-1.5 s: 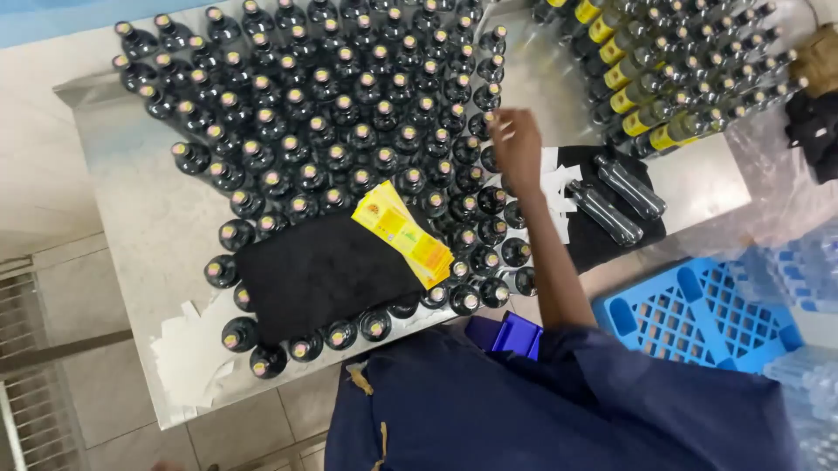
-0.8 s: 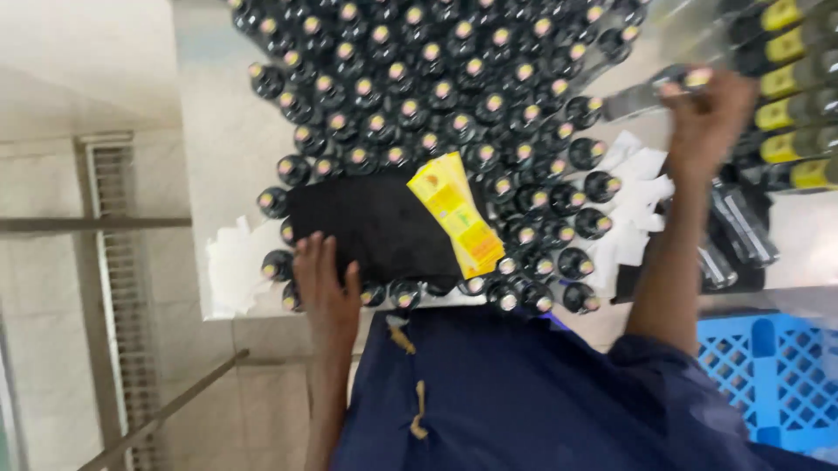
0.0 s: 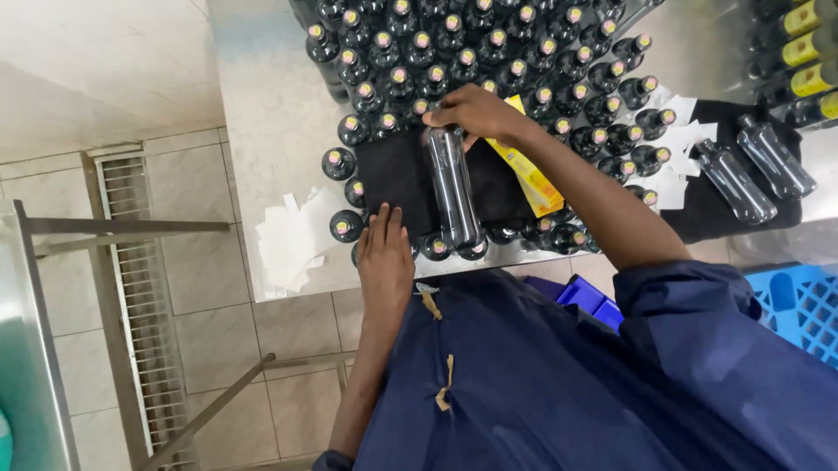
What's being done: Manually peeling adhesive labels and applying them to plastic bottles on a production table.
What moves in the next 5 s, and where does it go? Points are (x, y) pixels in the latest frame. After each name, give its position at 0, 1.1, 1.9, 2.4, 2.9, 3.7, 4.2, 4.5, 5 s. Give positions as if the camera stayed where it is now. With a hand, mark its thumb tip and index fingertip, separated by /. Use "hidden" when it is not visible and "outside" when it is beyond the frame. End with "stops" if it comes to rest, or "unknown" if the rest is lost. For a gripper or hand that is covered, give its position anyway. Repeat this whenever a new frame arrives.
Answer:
yellow adhesive label: (529, 170) (529, 170) (529, 170) (529, 170) (522, 151) (532, 158) (524, 188) (514, 207) (514, 212)
white label backing paper: hidden hidden hidden hidden hidden hidden (529, 184) (519, 202) (515, 202)
left hand: (402, 230)/(397, 209) (412, 224)/(404, 204) (412, 225)/(405, 205) (413, 226)/(406, 207) (416, 219)/(417, 203) (489, 190)/(478, 156) (503, 193)/(501, 173) (494, 197)/(494, 185) (497, 204)/(493, 199)
right hand: (423, 116)/(433, 132) (431, 115)/(419, 112) (472, 188)/(470, 160) (478, 199)/(483, 181) (533, 186)/(527, 174) (556, 185)/(555, 177) (521, 198)/(532, 167) (508, 206)/(510, 183) (519, 202)/(516, 184)

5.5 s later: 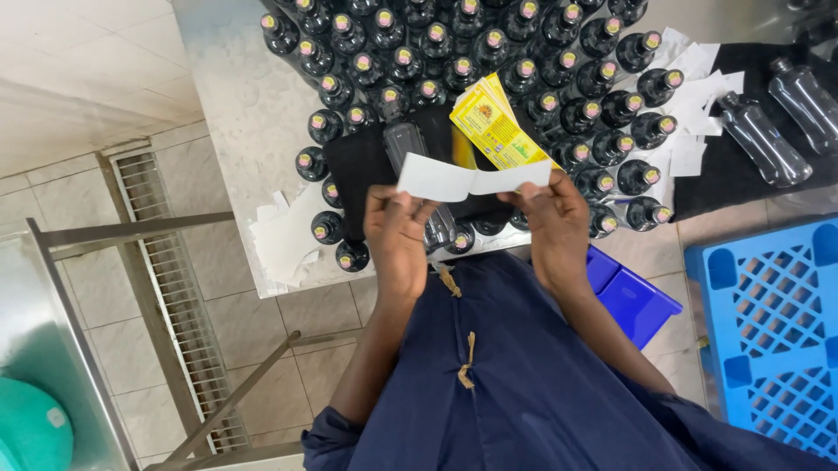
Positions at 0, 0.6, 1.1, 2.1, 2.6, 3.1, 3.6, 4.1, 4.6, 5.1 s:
yellow adhesive label: (509, 179) (492, 210) (491, 174) (532, 189) (465, 223) (416, 196) (433, 189) (430, 177) stops
white label backing paper: (436, 178) (504, 255) (476, 205) (277, 228) hidden hidden hidden hidden hidden hidden
left hand: (403, 197)/(396, 198) (483, 203)/(479, 191) (488, 260)/(433, 172) (229, 256)/(235, 239) (393, 269)/(387, 247) (387, 214)/(368, 194) (401, 190)/(384, 179) (399, 178)/(388, 172) stops
right hand: (522, 185)/(522, 185) (504, 214)/(513, 183) (504, 208)/(505, 194) (574, 206)/(578, 190) (506, 239)/(507, 226) (454, 223)/(443, 217) (452, 179)/(457, 175) (450, 171)/(455, 163) stops

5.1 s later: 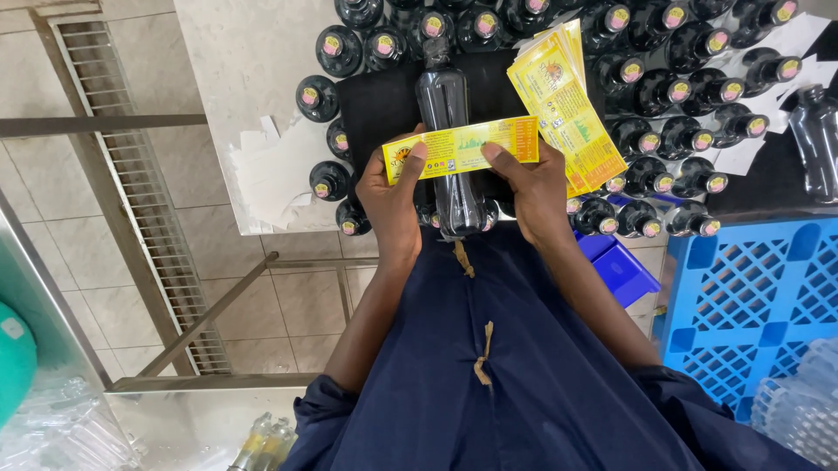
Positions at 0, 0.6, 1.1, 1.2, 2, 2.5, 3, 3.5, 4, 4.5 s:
clear dark plastic bottle: (446, 120) (446, 120) (458, 132) (473, 119) (615, 176) (467, 241) (367, 329) (354, 389) (325, 406) (354, 455)
yellow adhesive label: (461, 148) (459, 148) (465, 161) (477, 169) (630, 232) (518, 272) (401, 330) (369, 412) (328, 433) (351, 451)
left hand: (427, 151)/(414, 136) (428, 148)/(413, 136) (434, 155)/(421, 158) (446, 166)/(430, 162) (584, 237)/(595, 204) (442, 319)/(477, 238) (377, 343)/(328, 328) (363, 446)/(319, 390) (295, 461)/(258, 391) (343, 453)/outside
right hand: (490, 147)/(493, 134) (483, 145)/(489, 135) (486, 169)/(495, 152) (495, 218)/(499, 172) (557, 240)/(554, 191) (507, 319)/(491, 229) (409, 367)/(398, 344) (376, 423)/(360, 399) (368, 455)/(327, 417) (391, 392)/(366, 369)

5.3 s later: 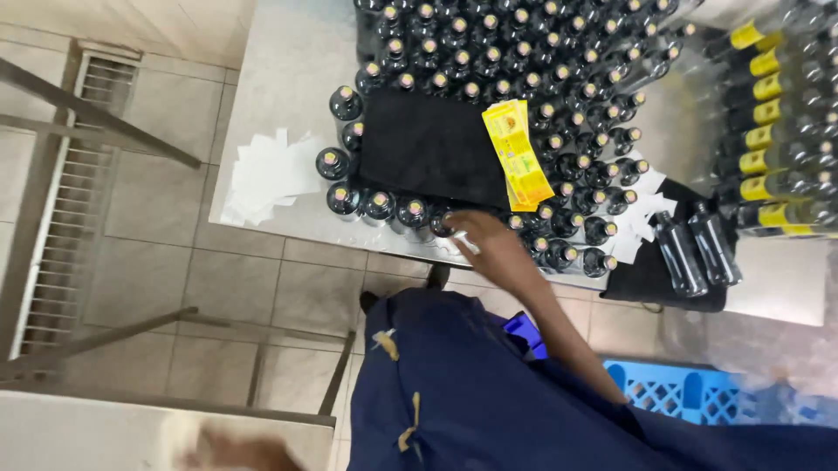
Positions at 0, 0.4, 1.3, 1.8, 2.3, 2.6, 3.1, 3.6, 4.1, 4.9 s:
clear dark plastic bottle: (594, 262) (598, 244) (688, 206) (502, 144) (454, 134) (451, 126) (454, 109) (484, 76) (534, 54) (534, 54)
left hand: (193, 404)/(198, 399) (385, 176)/(355, 151) (446, 183)/(438, 169) (404, 164)/(406, 149) (414, 157)/(418, 134) (417, 155)/(423, 129) (390, 139)/(378, 133) (442, 119)/(447, 111) (374, 130)/(385, 116) (476, 150)/(489, 140)
right hand: (452, 242)/(446, 226) (598, 223)/(601, 216) (681, 208)/(739, 189) (502, 118)/(522, 103) (456, 116)/(476, 109) (452, 114)/(463, 111) (431, 156)/(463, 125) (436, 162)/(464, 127) (488, 160)/(503, 137) (520, 171)/(517, 164)

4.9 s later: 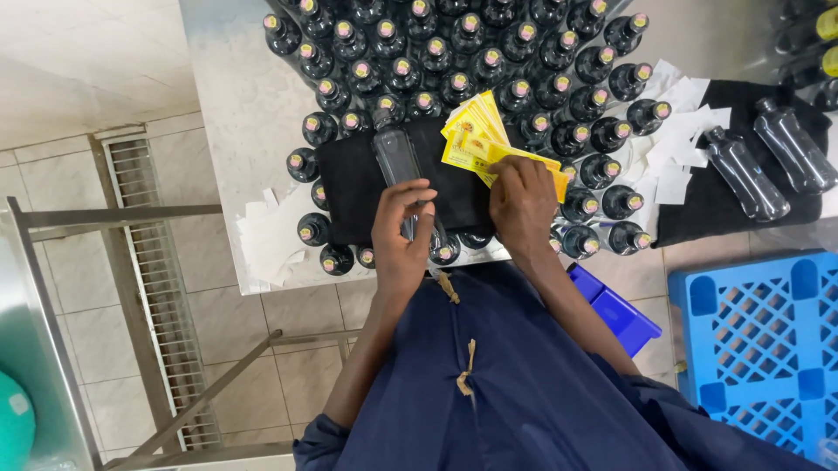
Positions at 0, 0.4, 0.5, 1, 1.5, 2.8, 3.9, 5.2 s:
yellow adhesive label: (504, 160) (482, 197) (478, 208) (483, 207) (479, 211) (496, 222) (507, 211) (370, 236)
white label backing paper: hidden (482, 197) (478, 208) (480, 206) (475, 208) (443, 191) (475, 236) hidden
left hand: (425, 204)/(434, 192) (445, 198)/(434, 167) (452, 196)/(445, 171) (459, 203)/(457, 189) (461, 201)/(462, 193) (417, 185)/(417, 181) (496, 238)/(494, 195) (361, 257)/(370, 217)
right hand: (498, 175)/(492, 170) (496, 197)/(500, 184) (492, 201)/(497, 180) (473, 213)/(474, 185) (468, 222)/(470, 189) (521, 242)/(523, 246) (490, 229)/(490, 218) (437, 287)/(415, 291)

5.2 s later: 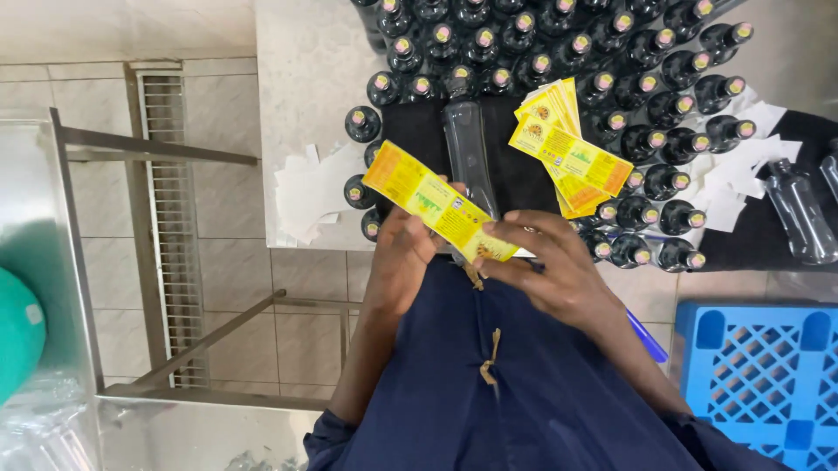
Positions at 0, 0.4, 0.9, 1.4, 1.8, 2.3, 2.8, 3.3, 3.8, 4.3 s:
yellow adhesive label: (440, 201) (468, 200) (495, 224) (500, 184) (488, 168) (484, 155) (482, 159) (481, 161) stops
left hand: (419, 222)/(431, 185) (447, 204)/(430, 171) (475, 233)/(461, 174) (468, 209)/(461, 197) (453, 171)/(442, 159) (455, 162)/(439, 146) (454, 163)/(438, 145) (453, 164)/(437, 147) (452, 165)/(437, 147) (453, 166)/(438, 154)
right hand: (503, 264)/(478, 265) (542, 249)/(533, 215) (502, 224)/(498, 206) (516, 185)/(516, 176) (510, 160)/(514, 152) (504, 145)/(508, 140) (503, 152)/(507, 146) (503, 157)/(507, 151) (501, 159)/(505, 153) (491, 160)/(498, 162)

